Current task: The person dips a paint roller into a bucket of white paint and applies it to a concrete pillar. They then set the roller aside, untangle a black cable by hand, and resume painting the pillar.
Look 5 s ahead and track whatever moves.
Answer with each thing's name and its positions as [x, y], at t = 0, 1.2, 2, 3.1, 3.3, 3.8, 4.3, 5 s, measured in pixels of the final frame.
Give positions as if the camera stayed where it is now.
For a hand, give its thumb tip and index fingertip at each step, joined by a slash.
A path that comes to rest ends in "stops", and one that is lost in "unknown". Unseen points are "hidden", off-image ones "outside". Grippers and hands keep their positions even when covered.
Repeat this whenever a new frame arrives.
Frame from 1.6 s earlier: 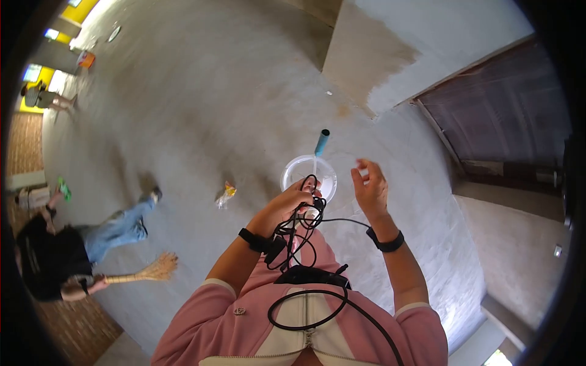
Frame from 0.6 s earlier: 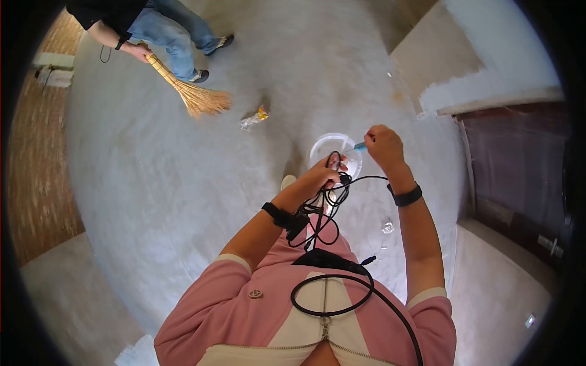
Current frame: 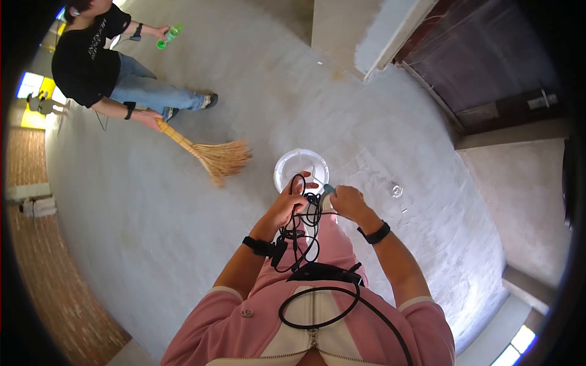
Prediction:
white plastic paint bucket: [301, 173] [310, 191] [334, 202] [331, 213] [341, 210] [342, 191] [310, 150] [313, 78]
paint roller with teal handle: [317, 181] [328, 205] [342, 211] [335, 219] [341, 219] [347, 199] [318, 170] [326, 111]
tangled black cable bundle: [307, 210] [316, 225] [326, 235] [322, 246] [328, 241] [321, 222] [299, 184] [303, 111]
left hand: [304, 204]/[310, 177] [315, 215]/[312, 187] [328, 227]/[334, 198] [324, 237]/[333, 211] [329, 232]/[341, 205] [323, 213]/[338, 184] [301, 174]/[316, 147] [300, 101]/[312, 78]
right hand: [330, 195]/[337, 197] [341, 183]/[347, 183] [353, 217]/[354, 220] [339, 232]/[350, 227] [343, 240]/[352, 232] [351, 221]/[357, 218] [328, 195]/[330, 189] [332, 137]/[336, 132]

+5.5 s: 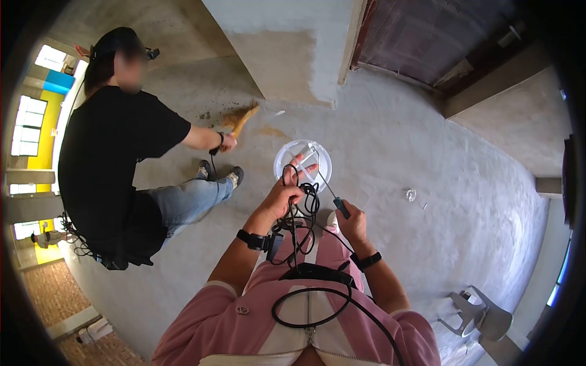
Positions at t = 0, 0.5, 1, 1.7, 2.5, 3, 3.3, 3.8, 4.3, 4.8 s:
white plastic paint bucket: [303, 166] [298, 158] [310, 153] [314, 146] [303, 137] [294, 136] stops
paint roller with teal handle: [326, 184] [323, 181] [328, 176] [333, 167] [320, 152] [307, 145] [304, 144] [305, 141] stops
tangled black cable bundle: [306, 201] [306, 193] [315, 186] [321, 175] [306, 158] [295, 154] [292, 153] [288, 157] [300, 157] [305, 156]
left hand: [300, 193]/[302, 157] [303, 182]/[303, 153] [312, 179]/[310, 149] [320, 167]/[316, 142] [306, 151]/[304, 133] [295, 146]/[290, 132] [290, 146]/[287, 130] [286, 150]/[284, 144] [300, 154]/[301, 154] [301, 158]/[303, 156]
right hand: [338, 209]/[340, 201] [337, 205]/[339, 197] [341, 197]/[343, 190] [344, 186]/[345, 180] [328, 166]/[330, 163] [313, 156]/[315, 157] [310, 155]/[312, 155] [310, 153]/[313, 154] [316, 146]/[313, 140] [320, 148]/[316, 142]

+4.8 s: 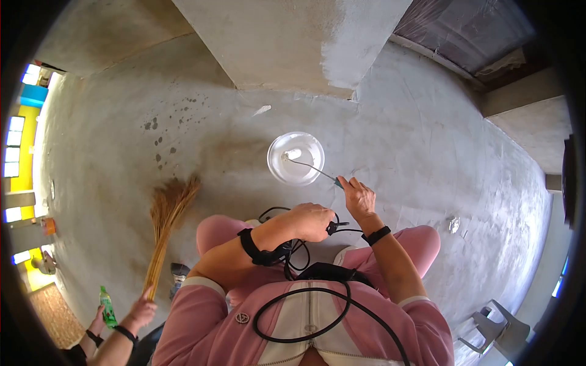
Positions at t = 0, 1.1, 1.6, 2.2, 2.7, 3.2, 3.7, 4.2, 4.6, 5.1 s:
paint roller with teal handle: [319, 170] [322, 170] [330, 168] [325, 173] [322, 181] [333, 152] outside outside outside [341, 51]
tangled black cable bundle: [330, 226] [325, 219] [325, 219] [327, 225] [328, 226] [327, 226] [316, 213] [307, 211] [300, 218] [295, 229]
left hand: [323, 232]/[325, 223] [319, 231]/[314, 221] [319, 231]/[314, 221] [321, 237]/[316, 227] [321, 241]/[317, 229] [320, 239]/[317, 227] [311, 232]/[308, 228] [302, 230]/[307, 221] [295, 238]/[294, 232] [292, 252]/[287, 245]
right hand: [348, 189]/[340, 179] [350, 194]/[343, 181] [346, 195]/[349, 185] [346, 201]/[337, 203] [346, 203]/[333, 209] [345, 191]/[337, 189] [396, 63]/[373, 51] [372, 23]/[366, 16] [364, 25]/[355, 23] [330, 94]/[327, 91]

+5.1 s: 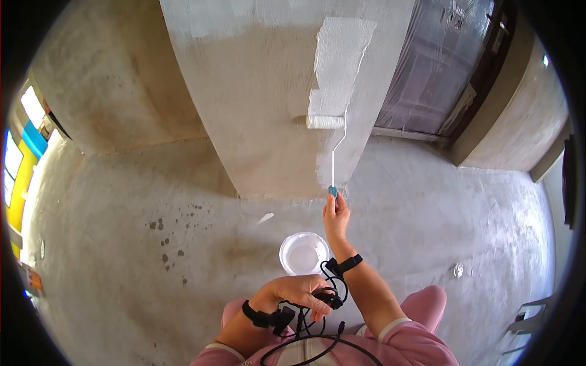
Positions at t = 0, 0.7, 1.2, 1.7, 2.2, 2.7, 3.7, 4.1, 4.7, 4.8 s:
paint roller with teal handle: [333, 157] [335, 153] [328, 174] [322, 199] [329, 149] [324, 74] [334, 36] [344, 61] [365, 38] [361, 64]
tangled black cable bundle: [328, 297] [328, 301] [326, 299] [325, 299] [324, 301] [312, 298] [305, 294] [309, 295] [309, 288] [310, 292]
left hand: [330, 314]/[322, 314] [327, 317]/[322, 315] [325, 316]/[320, 314] [325, 316]/[321, 314] [322, 318]/[317, 315] [304, 321]/[308, 315] [290, 315]/[306, 302] [293, 321]/[305, 313] [291, 311]/[310, 298] [293, 307]/[310, 289]
right hand: [330, 194]/[327, 192] [333, 192]/[331, 187] [325, 207]/[324, 203] [323, 223]/[320, 225] [330, 190]/[332, 183] [325, 127]/[321, 125] [338, 88]/[330, 88] [348, 113]/[342, 113] [368, 92]/[356, 91] [362, 114]/[352, 111]

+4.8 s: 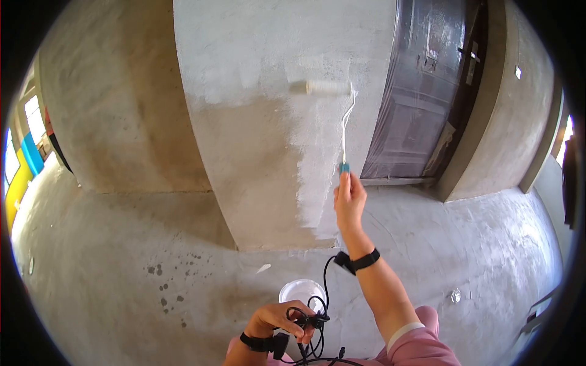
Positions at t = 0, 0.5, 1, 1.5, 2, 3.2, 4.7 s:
paint roller with teal handle: [343, 131] [357, 134] [335, 224] [340, 203] [366, 131] [339, 243] [357, 79]
tangled black cable bundle: [311, 319] [312, 321] [319, 328] [320, 327] [321, 316] [327, 325] [311, 309]
left hand: [297, 333]/[311, 317] [300, 341]/[313, 333] [311, 348]/[313, 346] [313, 346]/[316, 345] [307, 332]/[315, 322] [323, 344]/[327, 340] [299, 337]/[314, 321]
right hand: [345, 172]/[337, 170] [361, 175]/[353, 174] [335, 250]/[333, 248] [341, 236]/[339, 233] [367, 168]/[361, 166] [340, 266]/[340, 264] [358, 125]/[351, 132]

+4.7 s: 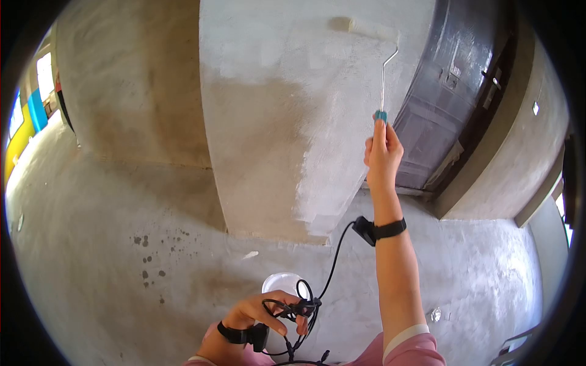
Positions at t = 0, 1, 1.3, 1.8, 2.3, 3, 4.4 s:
paint roller with teal handle: [383, 78] [338, 138] [308, 212] [333, 110] [304, 216] [316, 218] [320, 245]
tangled black cable bundle: [298, 308] [249, 326] [242, 319] [223, 293] [230, 318] [268, 332] [284, 333]
left hand: [281, 335]/[298, 321] [236, 349]/[251, 339] [226, 335]/[242, 333] [204, 301]/[225, 294] [216, 334]/[229, 331] [262, 352]/[266, 345] [281, 352]/[282, 346]
right hand: [376, 124]/[367, 130] [327, 178]/[321, 177] [302, 243]/[298, 241] [323, 152]/[320, 149] [296, 245]/[294, 244] [314, 246]/[310, 248] [319, 267]/[318, 266]

